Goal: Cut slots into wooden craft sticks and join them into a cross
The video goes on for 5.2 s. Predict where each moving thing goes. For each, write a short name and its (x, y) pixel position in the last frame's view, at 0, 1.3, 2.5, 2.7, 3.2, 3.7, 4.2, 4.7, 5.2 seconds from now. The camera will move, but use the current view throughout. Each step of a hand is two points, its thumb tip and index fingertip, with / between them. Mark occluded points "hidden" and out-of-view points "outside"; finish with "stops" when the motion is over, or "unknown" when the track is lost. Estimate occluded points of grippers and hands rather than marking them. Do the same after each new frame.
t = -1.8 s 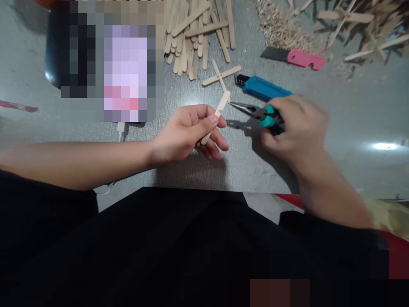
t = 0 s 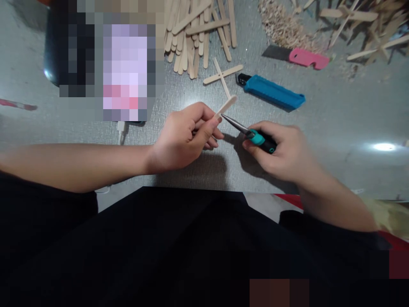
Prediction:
slotted wooden craft stick: (219, 114) (222, 115) (221, 115) (221, 115) (222, 119) (220, 118) (220, 119) (219, 124) (220, 125)
left hand: (221, 116)/(215, 126) (226, 121)/(223, 129) (224, 120)/(224, 128) (224, 122)/(223, 129) (228, 124)/(221, 133) (226, 121)/(222, 133) (228, 124)/(219, 134) (227, 129)/(216, 137) (225, 132)/(216, 140)
right hand: (244, 143)/(244, 143) (244, 142)/(245, 137) (244, 142)/(245, 137) (244, 142)/(245, 137) (252, 142)/(247, 136) (256, 138)/(251, 128) (247, 142)/(246, 140) (255, 140)/(252, 131) (257, 144)/(252, 138)

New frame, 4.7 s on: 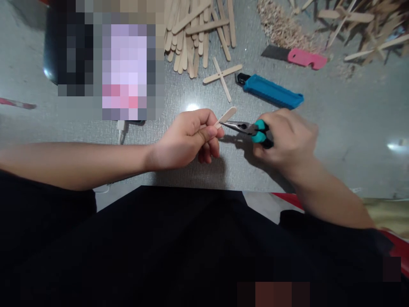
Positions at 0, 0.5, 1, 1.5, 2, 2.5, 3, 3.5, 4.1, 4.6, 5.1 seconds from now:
slotted wooden craft stick: (219, 123) (220, 124) (221, 129) (215, 115) (216, 110) (215, 107) (219, 110) (228, 121) (230, 127) (229, 137) (230, 137)
teal-handled needle-nose pliers: (252, 130) (254, 134) (251, 142) (260, 119) (252, 126) (253, 125) (255, 126) (258, 133) (259, 140) (258, 148) (258, 148)
left hand: (227, 128)/(216, 136) (225, 131)/(216, 138) (227, 134)/(216, 141) (230, 119)/(216, 131) (229, 107)/(219, 124) (224, 107)/(219, 122) (226, 111)/(223, 123) (237, 124)/(222, 127) (244, 131)/(221, 137) (235, 141)/(222, 147) (240, 143)/(220, 146)
right hand: (254, 139)/(251, 130) (256, 144)/(252, 137) (250, 152)/(247, 150) (261, 129)/(258, 122) (252, 136)/(248, 129) (253, 135)/(247, 128) (252, 135)/(249, 131) (250, 144)/(249, 140) (250, 154)/(245, 146) (250, 162)/(245, 156) (247, 166)/(249, 162)

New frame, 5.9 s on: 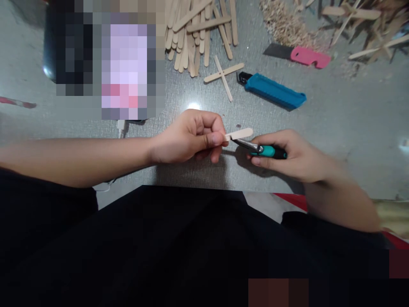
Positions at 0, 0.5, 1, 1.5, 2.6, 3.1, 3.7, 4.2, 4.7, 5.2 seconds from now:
slotted wooden craft stick: (228, 136) (222, 128) (229, 119) (222, 104) (229, 131) (228, 137) (229, 137) (228, 131) (228, 113) (217, 94)
teal-handled needle-nose pliers: (258, 149) (247, 153) (255, 132) (254, 128) (259, 139) (258, 146) (256, 148) (254, 147) (260, 129) (258, 123)
left hand: (246, 144)/(217, 143) (241, 130)/(216, 140) (247, 131)/(216, 138) (236, 104)/(221, 123) (237, 121)/(224, 135) (238, 133)/(218, 144) (249, 128)/(217, 144) (239, 146)/(223, 161) (240, 136)/(225, 154) (228, 108)/(224, 129)
right hand: (245, 167)/(248, 164) (238, 171)/(245, 173) (252, 143)/(251, 136) (250, 136)/(249, 131) (249, 148)/(247, 144) (249, 158)/(246, 152) (241, 159)/(245, 159) (239, 156)/(244, 158) (250, 138)/(254, 134) (253, 131)/(252, 125)

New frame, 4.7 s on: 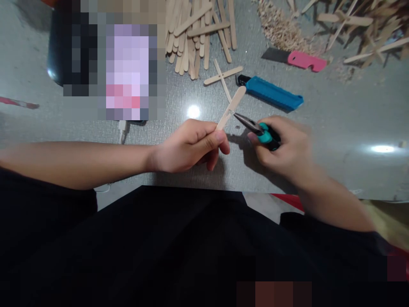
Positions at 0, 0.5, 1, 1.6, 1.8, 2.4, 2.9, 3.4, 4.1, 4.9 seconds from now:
slotted wooden craft stick: (228, 114) (216, 95) (212, 92) (232, 125) (231, 131) (230, 137) (230, 138) (233, 131) (232, 138) (231, 143)
teal-handled needle-nose pliers: (259, 130) (257, 125) (255, 124) (261, 134) (261, 141) (259, 146) (258, 148) (260, 138) (259, 146) (257, 152)
left hand: (239, 136)/(225, 155) (227, 109)/(224, 130) (224, 104)/(224, 119) (232, 116)/(222, 132) (234, 129)/(219, 136) (234, 139)/(217, 139) (236, 137)/(216, 140) (234, 142)/(228, 150) (229, 135)/(222, 146) (232, 148)/(219, 149)
right hand: (250, 139)/(253, 135) (252, 132)/(251, 126) (250, 133)/(250, 127) (251, 144)/(249, 139) (251, 150)/(248, 146) (251, 158)/(247, 153) (248, 157)/(249, 159) (247, 148)/(249, 150) (250, 159)/(251, 159) (246, 162)/(250, 164)

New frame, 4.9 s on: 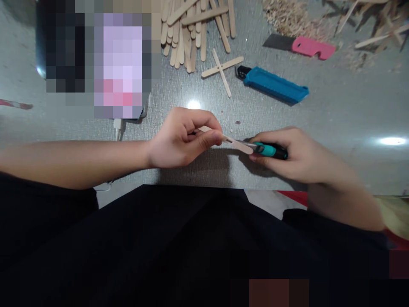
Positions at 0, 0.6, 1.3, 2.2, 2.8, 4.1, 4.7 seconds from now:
slotted wooden craft stick: (229, 140) (229, 115) (227, 123) (228, 131) (227, 133) (231, 135) (232, 128)
teal-handled needle-nose pliers: (258, 148) (258, 130) (260, 132) (262, 140) (259, 144) (259, 146) (260, 139)
left hand: (231, 145)/(217, 147) (234, 118)/(220, 137) (223, 118)/(217, 138) (228, 126)/(220, 134) (226, 127)/(220, 137) (243, 134)/(218, 155) (246, 130)/(217, 154)
right hand: (246, 159)/(250, 161) (247, 142)/(254, 142) (249, 143)/(249, 142) (250, 151)/(246, 147) (250, 154)/(246, 150) (244, 158)/(252, 158) (247, 148)/(248, 149)

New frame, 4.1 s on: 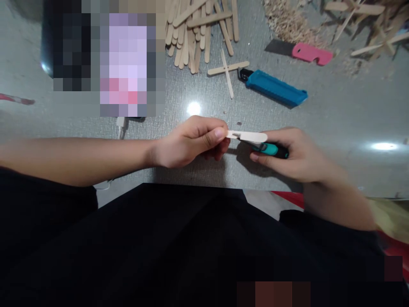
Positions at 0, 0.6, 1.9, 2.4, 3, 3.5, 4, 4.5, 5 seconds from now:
slotted wooden craft stick: (235, 135) (236, 128) (227, 93) (228, 94) (232, 115) (236, 114) (239, 125) (238, 134) (237, 134)
teal-handled needle-nose pliers: (260, 147) (261, 140) (264, 119) (258, 123) (262, 126) (263, 128) (265, 139) (264, 146) (263, 148)
left hand: (247, 133)/(221, 154) (250, 129)/(220, 154) (232, 110)/(228, 121) (231, 108)/(230, 120) (227, 107)/(227, 108) (239, 103)/(216, 125) (240, 124)/(215, 132) (242, 134)/(218, 136) (238, 136)/(221, 135)
right hand: (245, 158)/(253, 158) (248, 148)/(249, 150) (261, 130)/(255, 118) (258, 133)/(255, 122) (255, 134)/(254, 131) (254, 136)/(255, 132) (252, 154)/(251, 146) (254, 162)/(251, 158) (251, 163)/(255, 162)

